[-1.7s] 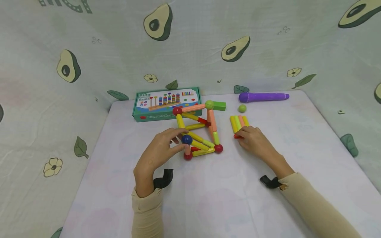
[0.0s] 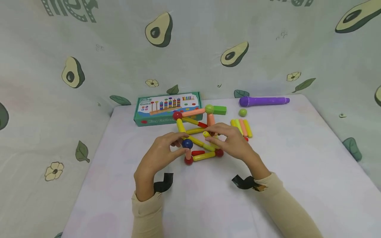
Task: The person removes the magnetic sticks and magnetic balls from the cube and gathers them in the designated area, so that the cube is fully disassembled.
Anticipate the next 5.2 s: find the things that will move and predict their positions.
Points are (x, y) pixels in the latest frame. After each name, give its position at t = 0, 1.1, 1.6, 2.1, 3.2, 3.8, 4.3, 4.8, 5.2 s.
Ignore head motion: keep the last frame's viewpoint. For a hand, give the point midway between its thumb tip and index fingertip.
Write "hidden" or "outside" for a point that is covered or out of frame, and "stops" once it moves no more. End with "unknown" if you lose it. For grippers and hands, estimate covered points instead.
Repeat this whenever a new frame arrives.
long yellow magnetic stick: (209, 138) (254, 124) (253, 126) stops
blue magnetic ball: (187, 143) (187, 143) (187, 143) (187, 143) (187, 143) (191, 142) (197, 138) (232, 116) (249, 109)
right hand: (207, 137) (255, 115) (255, 118) (253, 121) (206, 136) (189, 144) (196, 140) (231, 116) (250, 108)

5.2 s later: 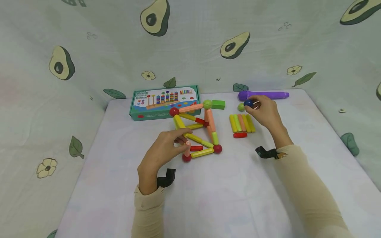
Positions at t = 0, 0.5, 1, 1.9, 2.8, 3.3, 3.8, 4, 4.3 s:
long pink magnetic stick: (187, 148) (187, 148) (187, 148) (188, 151) (213, 131) (251, 108) (257, 114) (257, 116) (256, 122)
right hand: (250, 103) (253, 106) (253, 105) (187, 157) (214, 137) (253, 108) (261, 116) (260, 118) (260, 122)

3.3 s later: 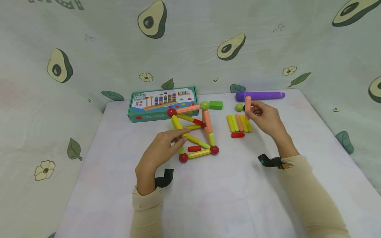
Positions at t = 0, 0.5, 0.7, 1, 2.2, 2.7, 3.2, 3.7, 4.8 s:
long pink magnetic stick: (248, 108) (254, 114) (253, 116) (253, 122) stops
long yellow magnetic stick: (177, 124) (177, 124) (177, 124) (177, 124) (177, 124) (177, 127) (181, 134) (217, 130) (257, 118)
left hand: (190, 137) (189, 137) (189, 137) (188, 137) (169, 109) stops
right hand: (250, 108) (257, 116) (257, 118) (256, 122) (189, 125) (179, 129) (185, 138) (220, 134) (262, 120)

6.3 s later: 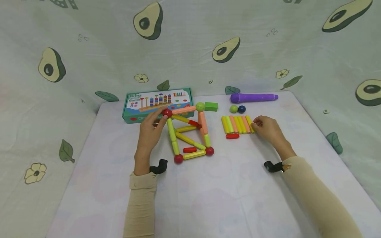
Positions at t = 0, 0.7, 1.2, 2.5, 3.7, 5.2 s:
short light green magnetic stick: (207, 141) (207, 141) (206, 140) (208, 143) (232, 139) (230, 138)
long pink magnetic stick: (204, 123) (204, 123) (204, 123) (204, 123) (204, 123) (195, 121)
right hand: (255, 124) (216, 137) (208, 141) (210, 144) (233, 140) (202, 104)

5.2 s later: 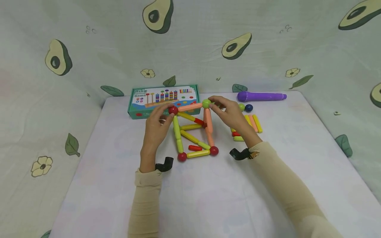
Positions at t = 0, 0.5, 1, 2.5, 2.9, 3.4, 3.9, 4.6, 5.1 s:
long pink magnetic stick: (209, 120) (210, 120) (212, 122) hidden hidden (238, 122) (266, 121) (266, 128) (266, 128)
right hand: (211, 102) (209, 111) (209, 111) (210, 107) (211, 111) (233, 109) (264, 111) (266, 119) (268, 125)

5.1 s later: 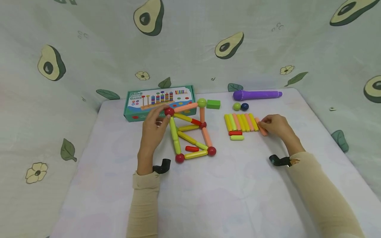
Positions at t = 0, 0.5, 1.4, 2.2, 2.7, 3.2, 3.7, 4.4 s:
short red magnetic stick: (192, 149) (192, 149) (190, 148) (224, 142) (238, 143) stops
right hand: (264, 123) (253, 118) (189, 152) (224, 144) (237, 146) (239, 144) (228, 140) (179, 146)

